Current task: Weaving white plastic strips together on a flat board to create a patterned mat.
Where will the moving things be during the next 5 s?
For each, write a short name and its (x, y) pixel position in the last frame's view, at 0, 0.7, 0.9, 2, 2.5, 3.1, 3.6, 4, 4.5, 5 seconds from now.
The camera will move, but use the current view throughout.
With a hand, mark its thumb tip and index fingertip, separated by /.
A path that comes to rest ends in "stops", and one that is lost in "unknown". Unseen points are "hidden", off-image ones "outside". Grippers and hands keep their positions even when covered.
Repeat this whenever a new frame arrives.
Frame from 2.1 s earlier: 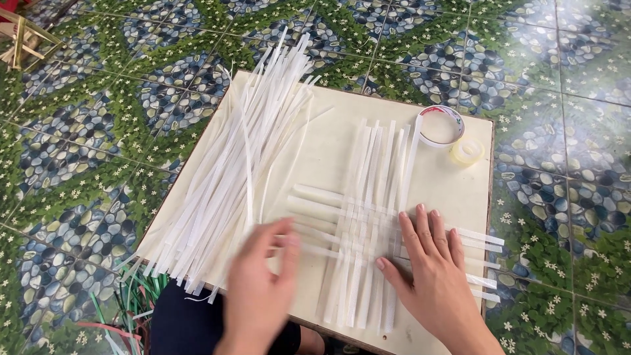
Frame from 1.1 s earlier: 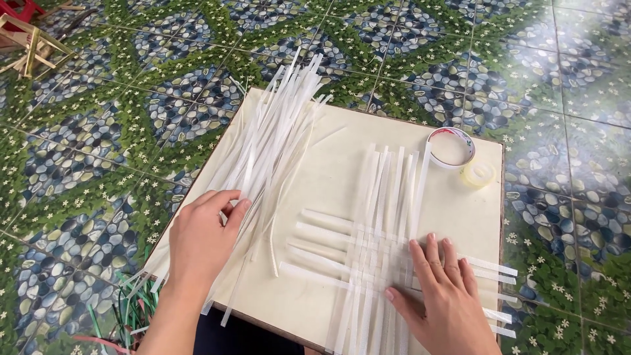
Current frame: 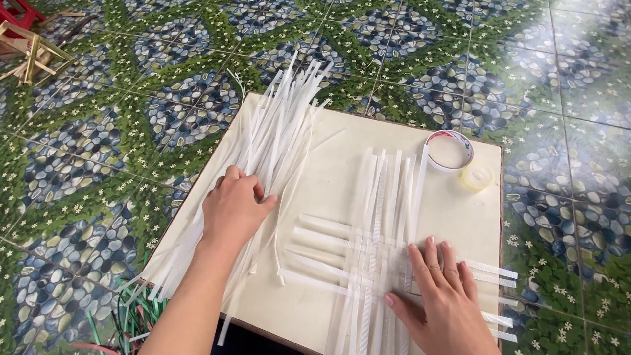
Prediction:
white plastic strip: hidden hidden hidden (262, 194) (256, 194) (407, 243) (404, 247) (429, 254) (430, 258) (461, 285)
left hand: (275, 198)/(258, 204) (266, 201)/(257, 199) (260, 193)/(251, 191) (254, 178)/(257, 189) (260, 200)/(254, 202) (406, 309)/(391, 275) (420, 327)/(396, 260) (420, 324)/(397, 254) (422, 324)/(400, 256) (411, 296)/(382, 253)
right hand: (389, 299)/(413, 247) (391, 300)/(413, 248) (390, 298)/(412, 247) (391, 298)/(411, 247) (410, 298)/(418, 256) (498, 271)/(490, 285) (476, 271)/(465, 272) (508, 262)/(489, 271) (507, 273)/(500, 284) (534, 298)/(516, 295)

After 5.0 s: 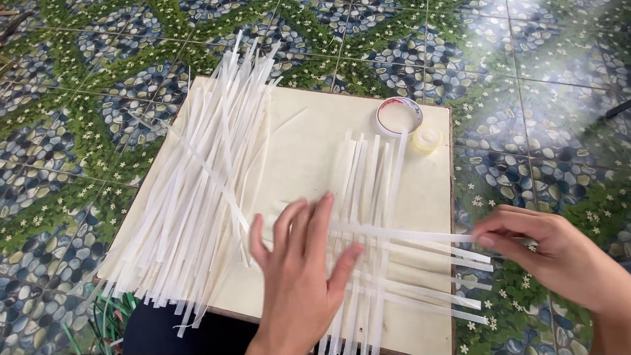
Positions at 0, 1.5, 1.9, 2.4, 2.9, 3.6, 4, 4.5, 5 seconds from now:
white plastic strip: (419, 237) (497, 236) (500, 233) (501, 238) (499, 238) (499, 240) (494, 239) (496, 241) (499, 243)
left hand: (361, 247)/(332, 210) (387, 244)/(386, 221) (387, 245)/(386, 222) (389, 243)/(390, 221) (390, 244)/(389, 220) (390, 244)/(388, 215) (389, 244)/(387, 218) (391, 245)/(387, 216) (393, 244)/(381, 212)
right hand: (482, 238)/(467, 238) (449, 212)/(456, 229) (453, 207)/(453, 221) (449, 210)/(449, 226) (441, 211)/(442, 224) (438, 207)/(433, 215) (429, 208)/(423, 214) (437, 210)/(436, 221) (439, 210)/(438, 224)

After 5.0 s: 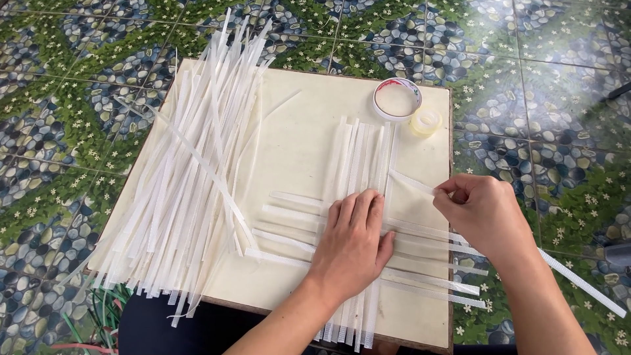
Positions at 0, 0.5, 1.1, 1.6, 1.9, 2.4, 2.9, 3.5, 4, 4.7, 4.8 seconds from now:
white plastic strip: (503, 229) (501, 229) (492, 227) (489, 230) (485, 228) (471, 226) (475, 222) (484, 229) (484, 228) (485, 232) (485, 233)
left hand: (393, 232)/(381, 199) (391, 231)/(384, 202) (390, 232)/(390, 199) (389, 232)/(383, 201) (388, 230)/(385, 201) (384, 229)/(387, 208) (380, 226)/(384, 209) (361, 203)/(367, 176) (364, 205)/(363, 180) (369, 208)/(359, 201) (370, 208)/(360, 202)
right hand: (441, 196)/(439, 210) (436, 192)/(431, 204) (427, 193)/(423, 203) (422, 196)/(415, 205) (418, 198)/(412, 209) (414, 195)/(420, 214) (415, 192)/(426, 210) (422, 198)/(417, 207) (424, 196)/(424, 209) (420, 199)/(423, 217) (418, 199)/(422, 217)

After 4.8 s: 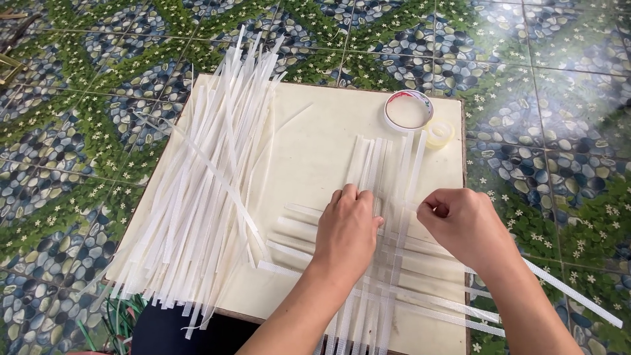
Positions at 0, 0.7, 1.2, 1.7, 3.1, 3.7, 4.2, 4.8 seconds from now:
white plastic strip: (497, 247) (492, 238) (486, 234) (483, 237) (483, 240) (481, 237) (479, 229) (475, 222)
right hand: (427, 211)/(431, 229) (425, 208)/(417, 218) (420, 207)/(414, 215) (417, 209)/(417, 215) (414, 206)/(414, 213) (413, 208)/(410, 213) (424, 205)/(419, 211) (423, 200)/(416, 203)

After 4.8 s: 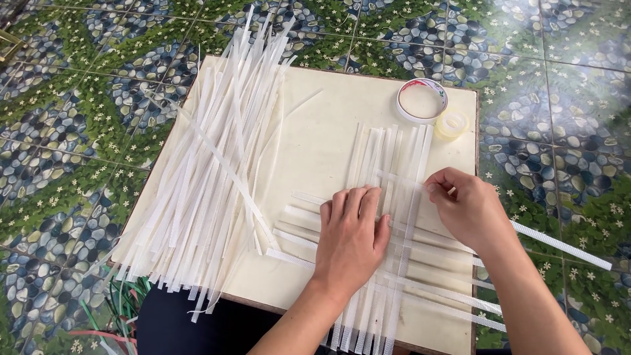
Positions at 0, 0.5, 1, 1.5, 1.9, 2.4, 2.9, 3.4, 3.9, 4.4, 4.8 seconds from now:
white plastic strip: (490, 216) (483, 239) (491, 239) (486, 231) (488, 233) (488, 230) (492, 231) (492, 232) (491, 232) (491, 233) (486, 216)
left hand: (386, 217)/(381, 194) (386, 216)/(380, 193) (386, 218)/(380, 194) (371, 210)/(365, 185) (368, 210)/(360, 179) (368, 206)/(360, 175) (368, 131)/(388, 109) (379, 119)/(384, 114) (395, 119)/(388, 117) (354, 171)/(369, 151) (355, 180)/(373, 151)
right hand: (438, 192)/(429, 195) (433, 204)/(429, 213) (431, 206)/(426, 212) (431, 206)/(430, 206) (432, 205)/(430, 206) (432, 204)/(431, 205) (433, 205)/(432, 208) (431, 206)/(430, 209) (431, 203)/(434, 213) (429, 217)/(432, 211) (438, 209)/(428, 200)

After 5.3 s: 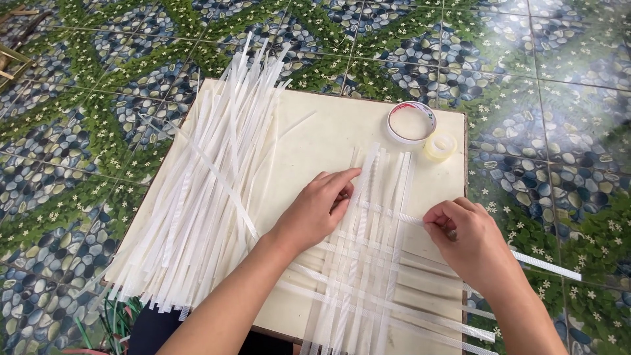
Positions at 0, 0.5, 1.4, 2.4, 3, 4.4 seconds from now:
white plastic strip: (456, 235) (443, 231) (408, 221) (386, 220) (383, 221) (396, 221)
left hand: (344, 201)/(361, 174) (342, 199)/(356, 178) (337, 212)/(355, 186) (392, 298)/(368, 233) (389, 293)/(363, 231) (323, 298)/(345, 197)
right hand: (432, 226)/(428, 228) (455, 237)/(453, 238) (471, 233)/(468, 244) (417, 229)/(415, 231) (418, 234)/(411, 229) (395, 312)/(402, 210)

